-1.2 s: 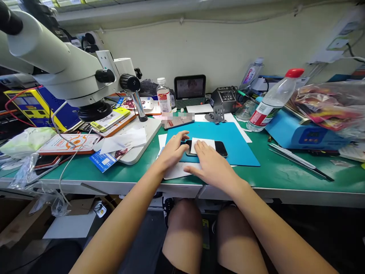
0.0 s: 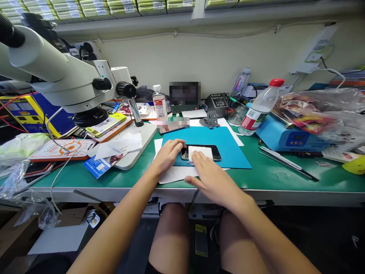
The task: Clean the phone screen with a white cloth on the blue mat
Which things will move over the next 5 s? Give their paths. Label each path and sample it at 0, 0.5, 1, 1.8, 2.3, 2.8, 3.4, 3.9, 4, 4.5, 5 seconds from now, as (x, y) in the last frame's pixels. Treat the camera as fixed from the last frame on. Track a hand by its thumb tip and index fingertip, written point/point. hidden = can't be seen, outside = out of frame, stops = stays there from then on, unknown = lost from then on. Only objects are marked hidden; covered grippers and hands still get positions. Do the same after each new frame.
white cleaning cloth: (200, 153) (213, 151) (219, 151) (220, 154) (210, 152) (211, 152) (209, 150) (206, 150) (200, 149) (190, 150) (196, 147)
left hand: (180, 144)/(187, 145) (186, 153)/(186, 145) (190, 158)/(187, 144) (191, 158)/(186, 142) (190, 158)/(184, 137) (189, 157)/(183, 135) (190, 158)/(183, 136) (190, 158)/(184, 138) (189, 158)/(185, 139) (173, 145)/(179, 136) (176, 146)/(183, 142)
right hand: (183, 176)/(190, 153) (199, 171)/(204, 152) (204, 172)/(209, 151) (199, 179)/(209, 154) (195, 173)/(199, 155) (204, 169)/(205, 153) (203, 167)/(202, 150) (198, 173)/(197, 153) (188, 171)/(189, 150) (179, 167)/(181, 151) (181, 166)/(187, 148)

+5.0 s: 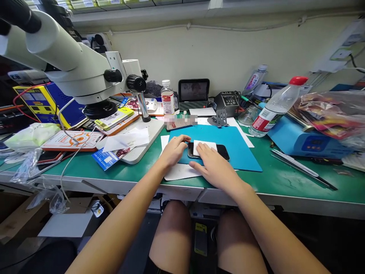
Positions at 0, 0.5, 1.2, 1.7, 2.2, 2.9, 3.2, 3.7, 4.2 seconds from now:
white cleaning cloth: (205, 148) (212, 149) (201, 148) (199, 145) (197, 145) (202, 153) (203, 148) (224, 151) (228, 153)
left hand: (184, 145)/(191, 141) (188, 147)/(194, 143) (186, 147)/(191, 142) (184, 144)/(190, 138) (183, 141)/(189, 137) (187, 140)/(190, 135) (191, 143)/(194, 138) (195, 146)/(196, 142) (197, 155)/(195, 141)
right hand: (188, 165)/(195, 147) (194, 165)/(200, 146) (182, 170)/(191, 147) (178, 166)/(188, 144) (176, 164)/(187, 143) (186, 175)/(192, 153) (181, 167)/(191, 146) (207, 171)/(213, 151) (210, 172)/(217, 152)

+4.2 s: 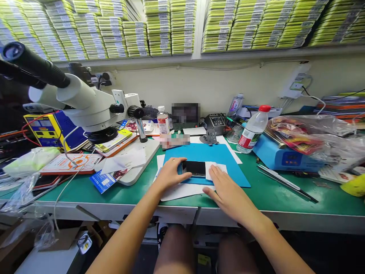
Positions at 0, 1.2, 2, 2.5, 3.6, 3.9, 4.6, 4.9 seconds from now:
white cleaning cloth: (216, 170) (212, 164) (194, 171) (192, 172) (213, 165) (215, 176) (207, 165) (203, 172)
left hand: (190, 173)/(187, 160) (190, 175)/(187, 160) (174, 154)/(181, 152) (169, 152)/(181, 155) (189, 173)/(186, 156) (184, 173)/(186, 158) (186, 171)/(187, 161) (183, 165)/(187, 161)
right hand: (201, 189)/(208, 169) (198, 175)/(205, 163) (176, 188)/(187, 168) (170, 195)/(181, 170) (197, 173)/(203, 161) (195, 197)/(204, 174) (185, 180)/(197, 163) (175, 195)/(192, 170)

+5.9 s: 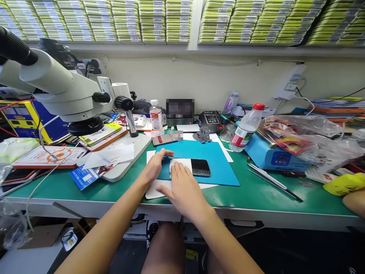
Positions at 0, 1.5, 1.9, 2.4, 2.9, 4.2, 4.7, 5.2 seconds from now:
black-screen smartphone: (193, 167) (186, 165) (188, 166) (187, 167) (178, 165) (184, 167) (185, 164) (186, 161)
white cleaning cloth: (181, 165) (205, 162) (203, 170) (217, 161) (221, 161) stops
blue and grey sticker sheet: (145, 170) (145, 170) (145, 170) (145, 170) hidden (142, 148) (134, 145) (134, 145)
left hand: (164, 148)/(174, 154) (180, 171)/(178, 156) (179, 172)/(177, 155) (171, 174)/(177, 154) (165, 161)/(171, 149) (168, 148)/(170, 145) (160, 136)/(158, 139) (171, 142)/(171, 145)
right hand: (156, 185)/(172, 164) (188, 171)/(195, 159) (202, 185)/(195, 177) (216, 162)/(213, 164) (168, 172)/(173, 156) (179, 180)/(173, 160) (180, 176)/(175, 158) (180, 174)/(177, 155)

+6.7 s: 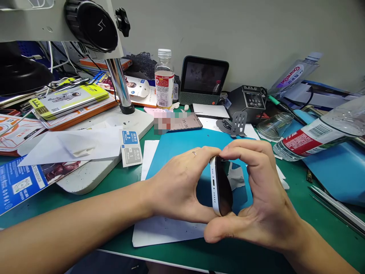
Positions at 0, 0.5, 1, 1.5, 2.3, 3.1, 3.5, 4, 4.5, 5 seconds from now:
black-screen smartphone: (221, 186) (221, 190) (220, 192) (221, 192) (221, 191) (217, 189) (217, 192) (218, 197) (220, 197) (218, 195)
left hand: (237, 226)/(232, 159) (239, 235)/(236, 162) (239, 239)/(237, 166) (235, 234)/(237, 166) (235, 239)/(238, 164) (230, 240)/(238, 160) (229, 247)/(240, 166) (231, 258)/(243, 171) (231, 251)/(246, 170) (231, 254)/(246, 171)
right hand: (204, 242)/(222, 155) (201, 242)/(224, 158) (201, 244)/(225, 161) (202, 244)/(227, 160) (202, 240)/(227, 160) (206, 242)/(228, 152) (202, 233)/(225, 160) (203, 236)/(227, 165) (205, 235)/(234, 169) (206, 234)/(230, 165)

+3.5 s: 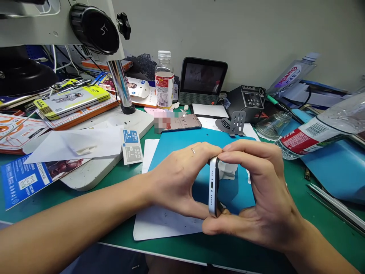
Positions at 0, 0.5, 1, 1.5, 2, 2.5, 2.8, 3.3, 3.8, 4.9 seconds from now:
clear glass screen protector: hidden hidden hidden (220, 189) (220, 191) (221, 191) (220, 192) (220, 193) (221, 192) (228, 190)
left hand: (225, 238)/(236, 162) (227, 248)/(238, 166) (227, 242)/(241, 165) (226, 244)/(241, 165) (229, 240)/(242, 169) (228, 248)/(239, 169) (225, 243)/(240, 168) (225, 245)/(241, 167) (224, 238)/(238, 166) (223, 222)/(236, 161)
right hand: (199, 226)/(221, 156) (201, 229)/(223, 160) (202, 227)/(229, 164) (203, 227)/(226, 160) (204, 228)/(227, 163) (203, 225)/(226, 164) (203, 224)/(227, 163) (203, 225)/(226, 163) (203, 223)/(226, 163) (209, 226)/(230, 162)

